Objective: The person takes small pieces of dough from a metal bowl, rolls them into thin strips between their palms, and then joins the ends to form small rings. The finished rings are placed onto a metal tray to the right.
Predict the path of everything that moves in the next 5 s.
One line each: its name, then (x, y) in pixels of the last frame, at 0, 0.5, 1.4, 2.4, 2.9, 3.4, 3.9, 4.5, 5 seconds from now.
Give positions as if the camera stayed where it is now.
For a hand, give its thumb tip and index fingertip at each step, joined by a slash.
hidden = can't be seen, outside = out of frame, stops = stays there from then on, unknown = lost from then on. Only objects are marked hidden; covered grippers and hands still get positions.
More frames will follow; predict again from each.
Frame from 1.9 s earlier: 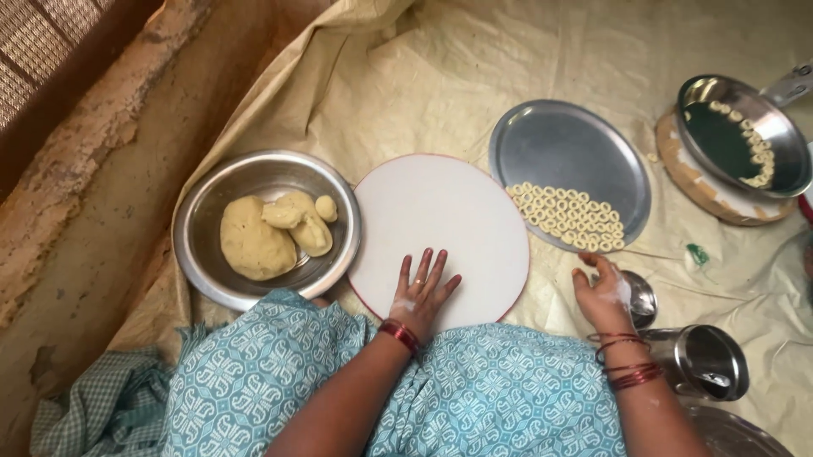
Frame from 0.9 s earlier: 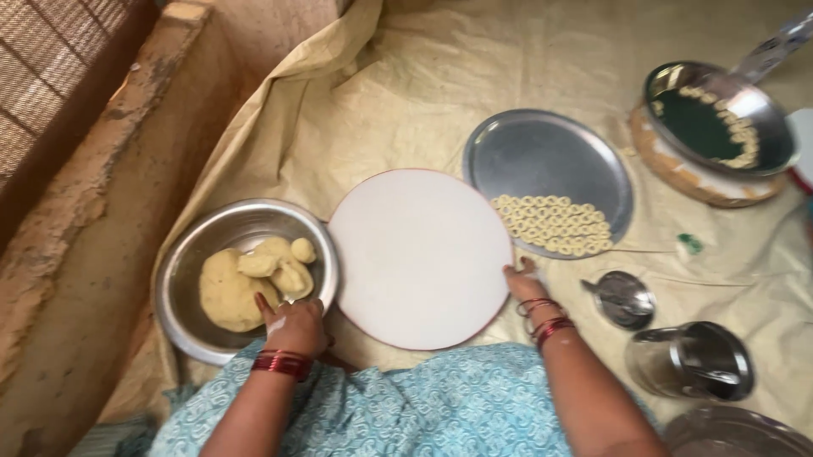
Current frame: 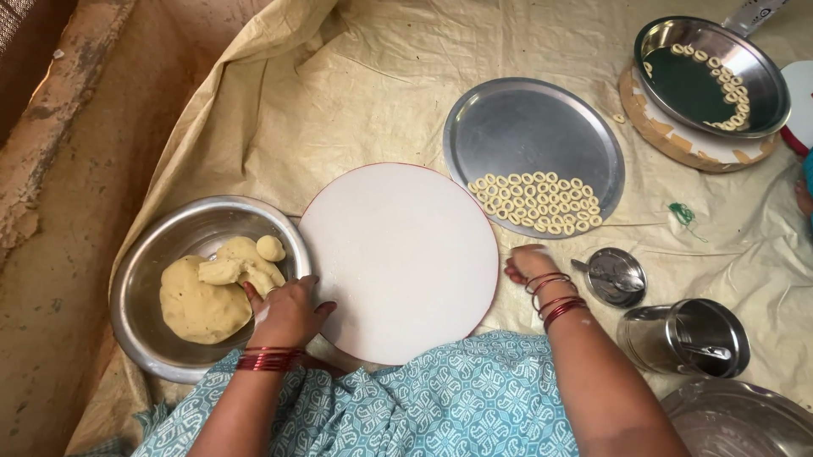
round metal tray of dough rings: (533, 157) (535, 158) (532, 157) (530, 149) (514, 150) stops
left hand: (333, 307)/(316, 285) (328, 287)/(318, 267) (325, 289)/(311, 260) (326, 300)/(316, 259) (329, 300)/(320, 259) (332, 281)/(319, 248) (324, 278)/(311, 250) (284, 246)/(280, 250) (195, 229)/(194, 235)
right hand: (506, 251)/(499, 257) (533, 234)/(521, 231) (569, 225)/(570, 217) (482, 224)/(475, 199) (515, 242)/(495, 224) (522, 242)/(512, 233) (481, 305)/(474, 275) (498, 258)/(499, 245) (525, 251)/(524, 238)

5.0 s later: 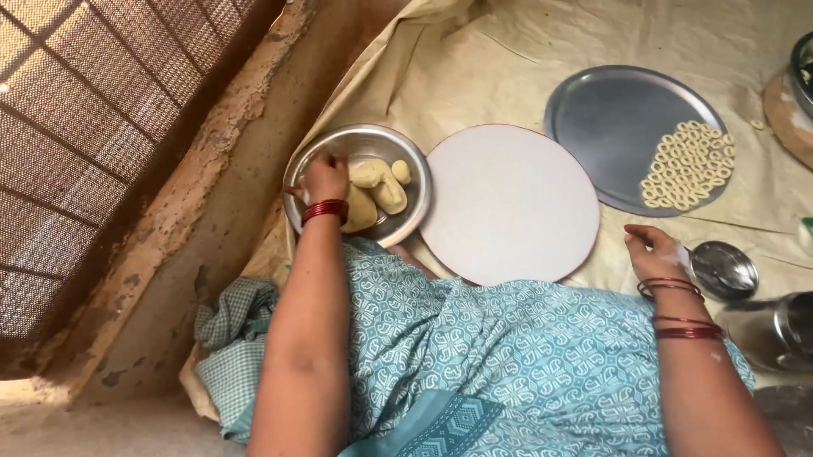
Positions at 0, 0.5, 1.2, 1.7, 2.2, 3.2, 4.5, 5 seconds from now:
small piece of dough: hidden hidden (397, 170) (401, 174) (512, 200) (527, 237) hidden (518, 215)
left hand: (345, 144)/(340, 151) (390, 180)/(399, 162) (401, 160)/(409, 152) (423, 181)/(412, 166) (505, 183)/(530, 187) (485, 224)/(513, 200) (465, 207)/(507, 200) (459, 192)/(508, 187)
right hand: (621, 228)/(622, 218) (612, 242)/(661, 198) (589, 237)/(626, 189) (559, 250)/(566, 218) (568, 165)/(562, 153) (508, 198)/(555, 156) (491, 245)/(514, 207) (522, 225)/(528, 210)

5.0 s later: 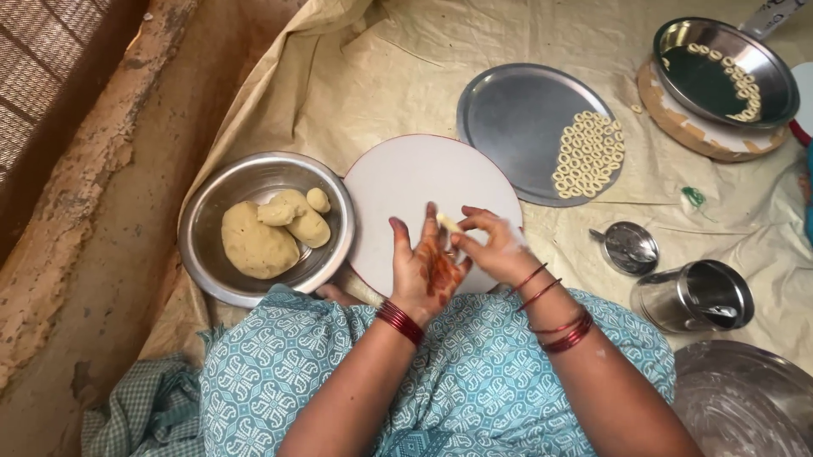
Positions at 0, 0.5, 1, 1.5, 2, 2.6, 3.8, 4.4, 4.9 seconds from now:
small piece of dough: (448, 225) (458, 242) (462, 230) (481, 258) (484, 251) (489, 243) (464, 235) (466, 225) (466, 225)
left hand: (385, 216)/(434, 200) (228, 175)/(252, 158) (247, 169)/(252, 160) (247, 167)/(241, 157) (254, 168)/(250, 158) (272, 162)/(259, 147) (364, 226)/(321, 163) (384, 277)/(428, 242) (372, 270)/(415, 225)
right hand: (454, 236)/(458, 219) (484, 216)/(490, 202) (453, 206)/(486, 180) (477, 262)/(475, 224) (451, 235)/(473, 201) (455, 246)/(463, 209) (465, 214)/(492, 182) (510, 225)/(502, 233) (514, 216)/(508, 216)

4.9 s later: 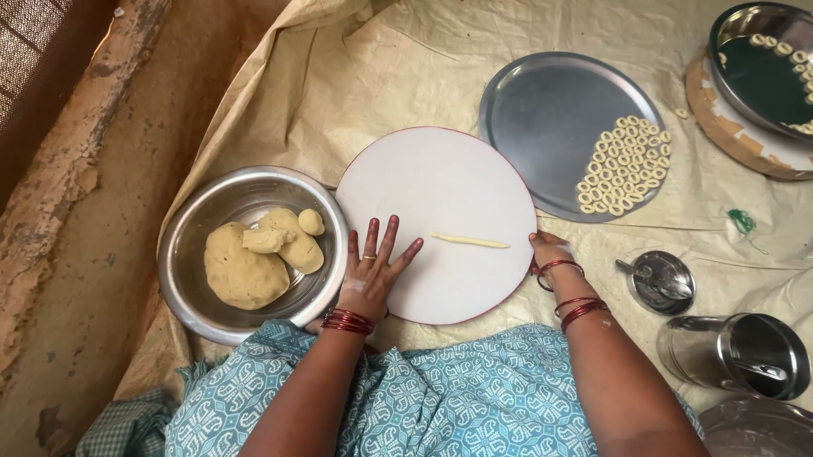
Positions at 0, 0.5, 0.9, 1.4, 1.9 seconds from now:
steel bowl of dough: (253, 255) (260, 254) (263, 249) (272, 174) (271, 171)
round white board with red rim: (436, 225) (447, 227) (454, 228) (456, 237) (454, 230)
left hand: (372, 285)/(419, 240) (353, 269)/(347, 224) (353, 257)/(346, 239) (336, 216)/(339, 202) (325, 222)/(318, 191)
right hand: (529, 229)/(524, 227) (530, 236)/(522, 235) (535, 243)/(528, 255) (541, 250)/(537, 253) (547, 242)/(549, 248)

